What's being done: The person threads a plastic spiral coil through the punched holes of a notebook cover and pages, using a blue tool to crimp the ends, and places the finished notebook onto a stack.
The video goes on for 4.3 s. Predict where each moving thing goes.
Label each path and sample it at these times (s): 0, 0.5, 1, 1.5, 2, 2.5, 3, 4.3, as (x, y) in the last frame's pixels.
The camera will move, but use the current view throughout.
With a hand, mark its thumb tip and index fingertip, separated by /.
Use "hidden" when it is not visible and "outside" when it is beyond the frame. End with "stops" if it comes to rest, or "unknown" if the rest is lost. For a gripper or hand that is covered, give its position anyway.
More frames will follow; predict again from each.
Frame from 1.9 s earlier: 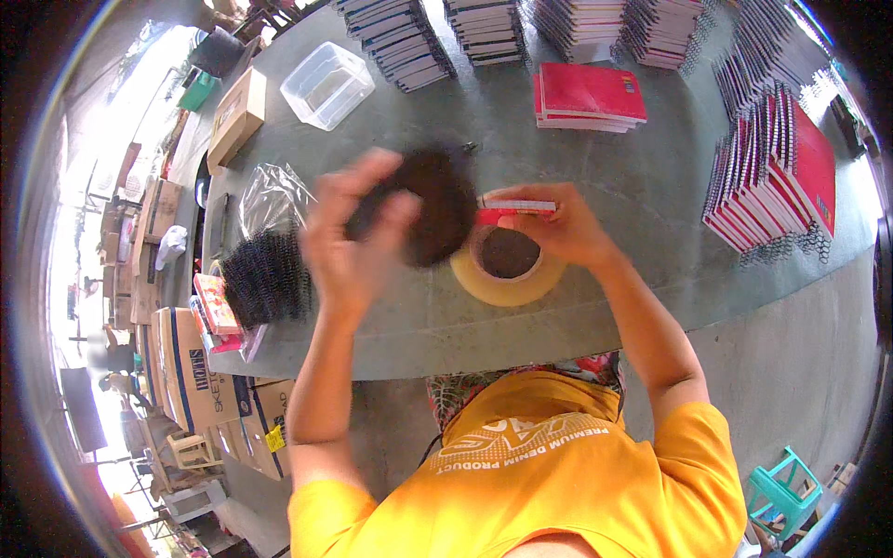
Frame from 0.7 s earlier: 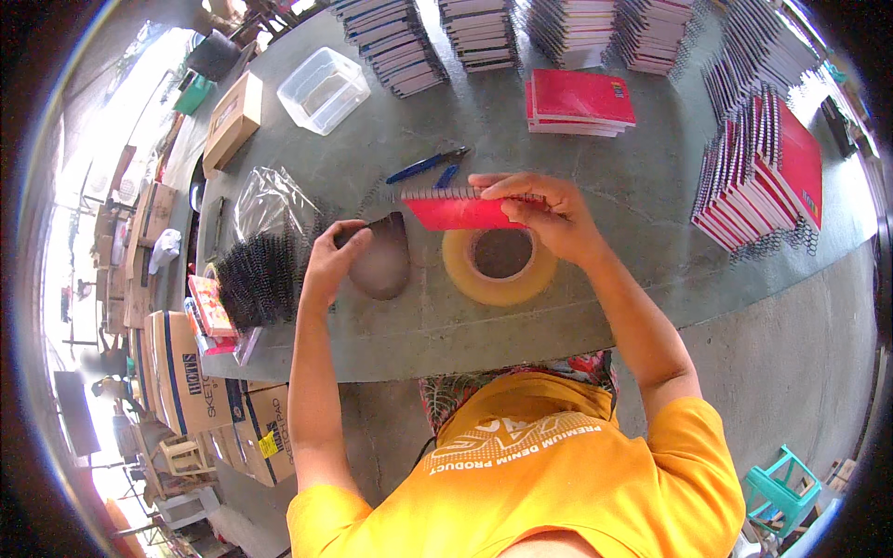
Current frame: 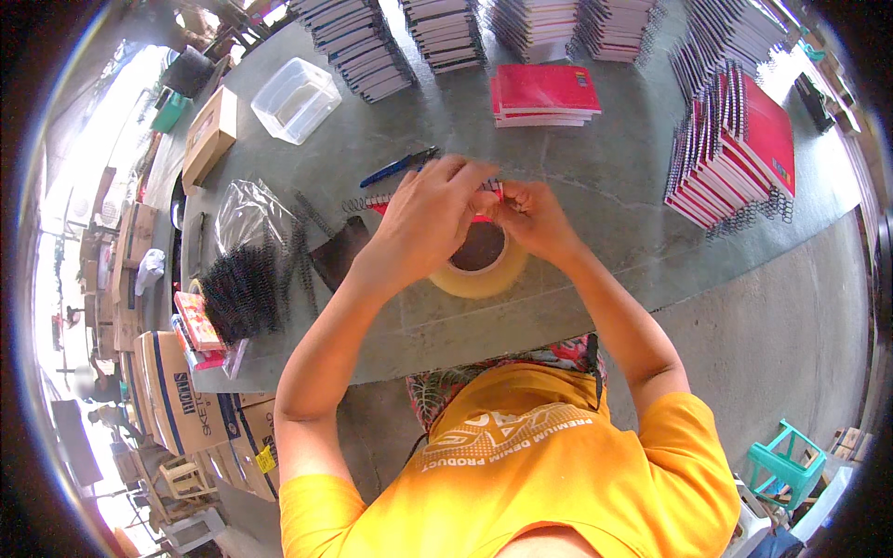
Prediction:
red notebook: (435, 209) (421, 220) (460, 217) (789, 105) (764, 129) stops
red notebook: (547, 88) (547, 88) (547, 88) (547, 88) (547, 88) (527, 85) (518, 125) (478, 209)
black spiral coil: (398, 199) (402, 209) (453, 189) (826, 132) (741, 112) (746, 128) stops
black spiral coil: hidden hidden hidden hidden hidden (306, 250) (305, 240) (375, 245)
left hand: (474, 202)/(478, 184) (489, 204)/(487, 196) (424, 228)/(417, 203) (495, 225)/(500, 183) (451, 240)/(452, 211) (299, 221)/(292, 234) (289, 197)/(289, 204) (404, 232)/(401, 221)
right hand: (477, 208)/(469, 203) (480, 214)/(471, 207) (497, 187)/(500, 146) (793, 99)/(801, 78) (742, 169)/(770, 140) (538, 107)/(530, 78) (531, 125)/(510, 108) (432, 215)/(424, 206)

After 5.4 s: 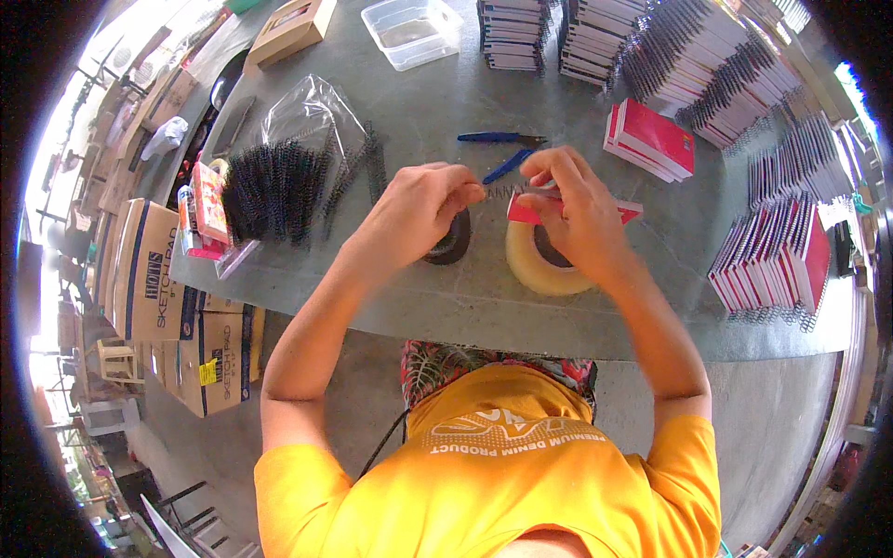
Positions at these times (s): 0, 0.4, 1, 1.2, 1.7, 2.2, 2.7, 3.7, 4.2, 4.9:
black rubber pad: (449, 240) (444, 214) (502, 209) (525, 232) (522, 230) (566, 242) (432, 245) (423, 229) stops
red notebook: (572, 211) (574, 207) (569, 203) (564, 202) (564, 199) (562, 193) (560, 197) (550, 195) (557, 202) (819, 250)
black spiral coil: (467, 194) (473, 189) (466, 165) (471, 157) (495, 161) (541, 172) (544, 180) (537, 173) (541, 179) (804, 228)
left hand: (475, 202)/(479, 185) (431, 204)/(415, 179) (481, 181)/(501, 148) (502, 226)/(530, 198) (501, 225)/(524, 188) (538, 210)/(571, 186) (421, 210)/(425, 197) (605, 221)/(619, 207) (593, 224)/(617, 208) (451, 208)/(457, 188)
right hand: (524, 197)/(532, 179) (601, 206)/(606, 185) (570, 209)/(568, 186) (570, 210)/(565, 191) (569, 209)/(564, 188) (561, 215)/(558, 190) (581, 207)/(568, 185) (580, 221)/(574, 213) (574, 222)/(572, 209) (792, 257)/(808, 240)

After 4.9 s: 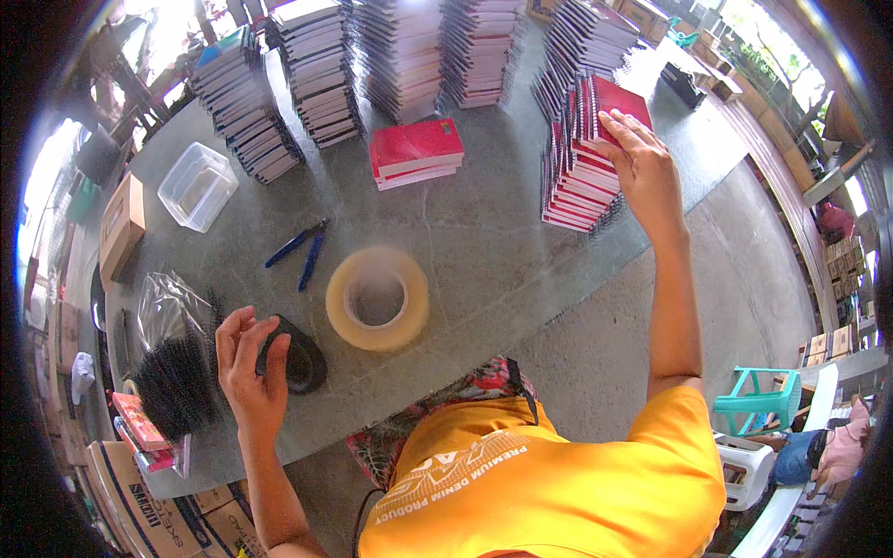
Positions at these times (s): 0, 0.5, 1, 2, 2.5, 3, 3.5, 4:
black rubber pad: (296, 356) (296, 356) (296, 356) (296, 356) (296, 356) (296, 356) (296, 356) (283, 303)
red notebook: (417, 144) (417, 144) (411, 147) (355, 292) (351, 288) (357, 273) (364, 266) (368, 264)
black spiral coil: (241, 378) (241, 378) (220, 420) (294, 334) (307, 304) (299, 297) (301, 287) hidden
left hand: (275, 338)/(267, 321) (260, 426)/(254, 447) (235, 423)/(230, 430) (307, 307)/(304, 306) (322, 299)/(310, 287) (314, 302)/(309, 288) (325, 365)/(323, 333) (263, 296)/(239, 278)
right hand: (599, 144)/(607, 115) (401, 160)/(393, 143) (448, 132)/(426, 116) (362, 279)/(335, 282) (357, 279)/(338, 274) (338, 287)/(334, 271) (333, 273)/(323, 260) (371, 265)/(364, 255)

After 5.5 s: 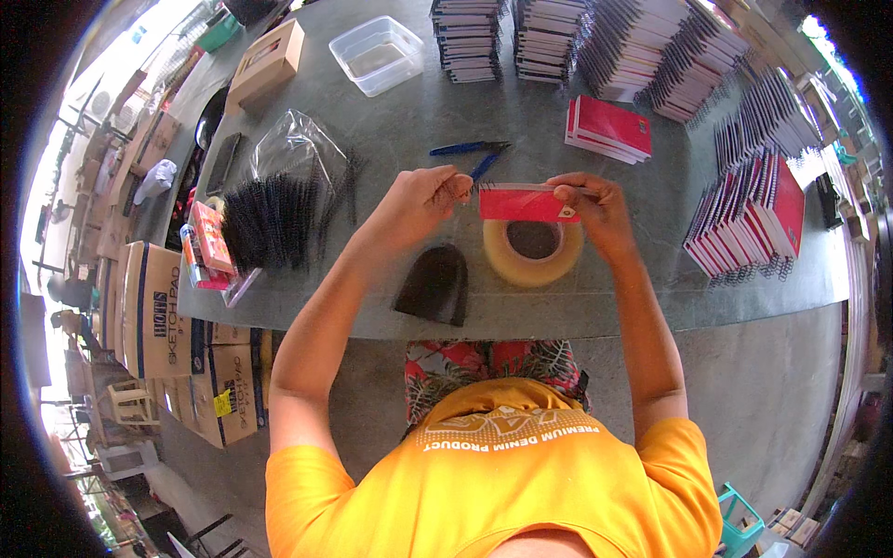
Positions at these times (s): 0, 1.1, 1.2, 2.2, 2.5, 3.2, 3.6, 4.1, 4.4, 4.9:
black rubber pad: (434, 285) (474, 219) (465, 203) (522, 162) (553, 218) (430, 278) (420, 285) stops
red notebook: (530, 204) (526, 204) (526, 204) (534, 205) (548, 203) (525, 200) (524, 210) (512, 211) (580, 206) (690, 178)
black spiral coil: (430, 195) hidden hidden hidden hidden (526, 178) (514, 188) (510, 194) (594, 199) (729, 219)
left hand: (470, 199)/(459, 181) (458, 202)/(464, 173) (451, 183)/(452, 153) (492, 141)/(495, 108) (527, 176)/(543, 155) (429, 233)/(438, 209) (554, 205)/(560, 182) (571, 231)/(580, 219) (578, 207)/(593, 184) (646, 267)/(681, 253)
right hand: (554, 192)/(546, 186) (551, 194)/(547, 190) (552, 194)/(547, 190) (544, 212)/(541, 194) (548, 213)/(540, 195) (552, 205)/(545, 183) (546, 225)/(545, 219) (555, 229)/(551, 218) (597, 219)/(589, 207) (727, 180)/(732, 151)

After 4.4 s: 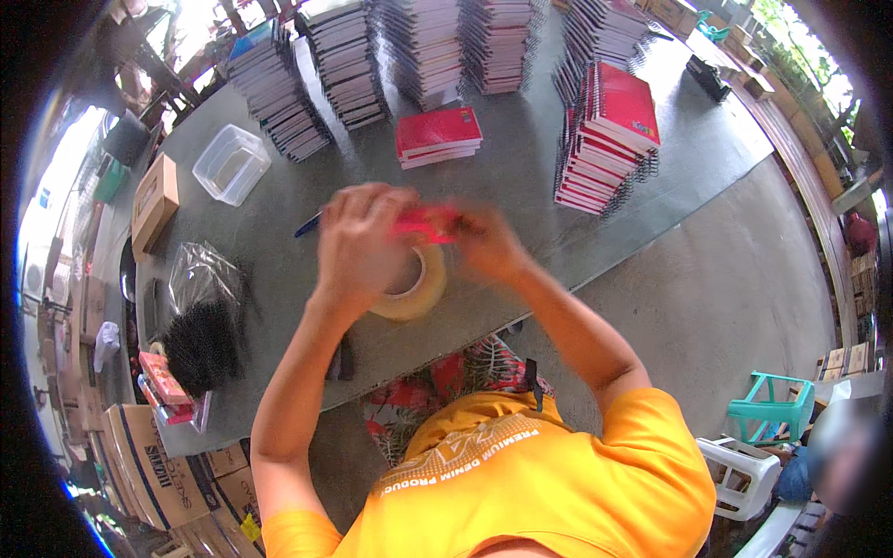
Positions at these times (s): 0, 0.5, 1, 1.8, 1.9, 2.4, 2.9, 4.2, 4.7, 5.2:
black rubber pad: (340, 360) (340, 360) (340, 360) (340, 360) (340, 360) (340, 360) (340, 360) (340, 360) (326, 351) (286, 264)
red notebook: (416, 223) (485, 142) (625, 104) stops
red notebook: (438, 130) (438, 130) (438, 130) (435, 129) (440, 127) (380, 244) (393, 255) (383, 254) (375, 254) (389, 255)
black spiral coil: (417, 213) (550, 155) (594, 94) stops
black spiral coil: hidden hidden hidden hidden hidden (195, 300) (319, 285) (322, 281) (311, 265) hidden
left hand: (403, 228)/(403, 202) (479, 248)/(498, 218) (424, 263)/(429, 241) (260, 322)/(249, 331) (264, 320)/(254, 327) (176, 289)/(170, 270) (340, 278)/(336, 267) (325, 284)/(316, 272) (332, 350)/(317, 318) (306, 277)/(292, 245)
right hand: (430, 227)/(421, 220) (514, 121)/(517, 90) (637, 91)/(650, 79) (446, 153)/(437, 138) (461, 143)/(447, 132) (381, 240)/(371, 230) (376, 256)/(360, 251) (353, 268)/(346, 257) (389, 245)/(381, 227) (403, 257)/(392, 243)

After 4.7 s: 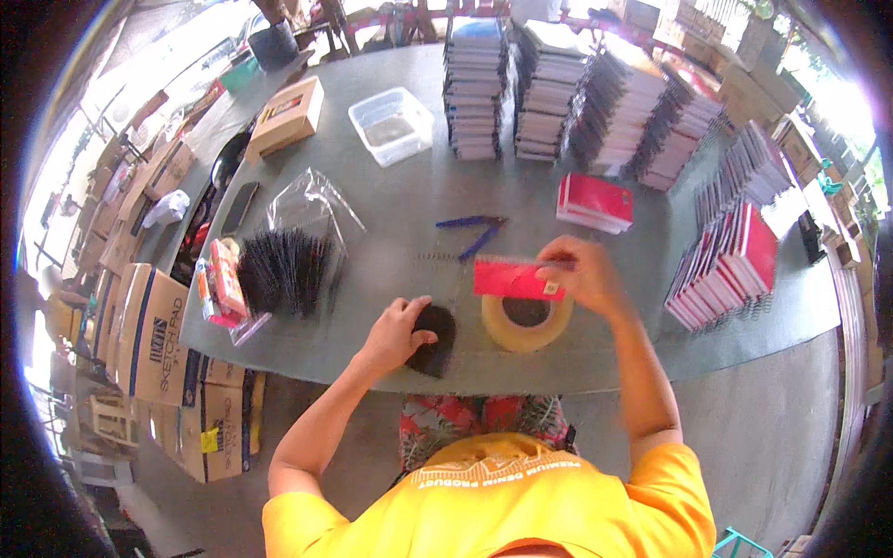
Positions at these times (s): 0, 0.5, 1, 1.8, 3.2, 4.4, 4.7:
black rubber pad: (430, 339) (475, 253) (497, 247) (530, 327) (446, 346) stops
red notebook: (520, 279) (531, 286) (534, 285) (525, 276) (510, 273) (764, 248) (763, 247)
black spiral coil: (458, 258) hidden hidden (518, 263) (511, 257) (746, 234) (745, 232)
left hand: (430, 340)/(431, 306) (467, 269)/(477, 237) (490, 262)/(505, 229) (520, 310)/(537, 279) (563, 300)/(569, 288) (515, 271)/(523, 243) (517, 283)/(521, 261)
right hand: (537, 278)/(536, 259) (542, 293)/(537, 277) (536, 295)/(529, 276) (537, 293)/(528, 276) (547, 301)/(541, 296) (735, 264)/(756, 241) (731, 251)/(754, 243)

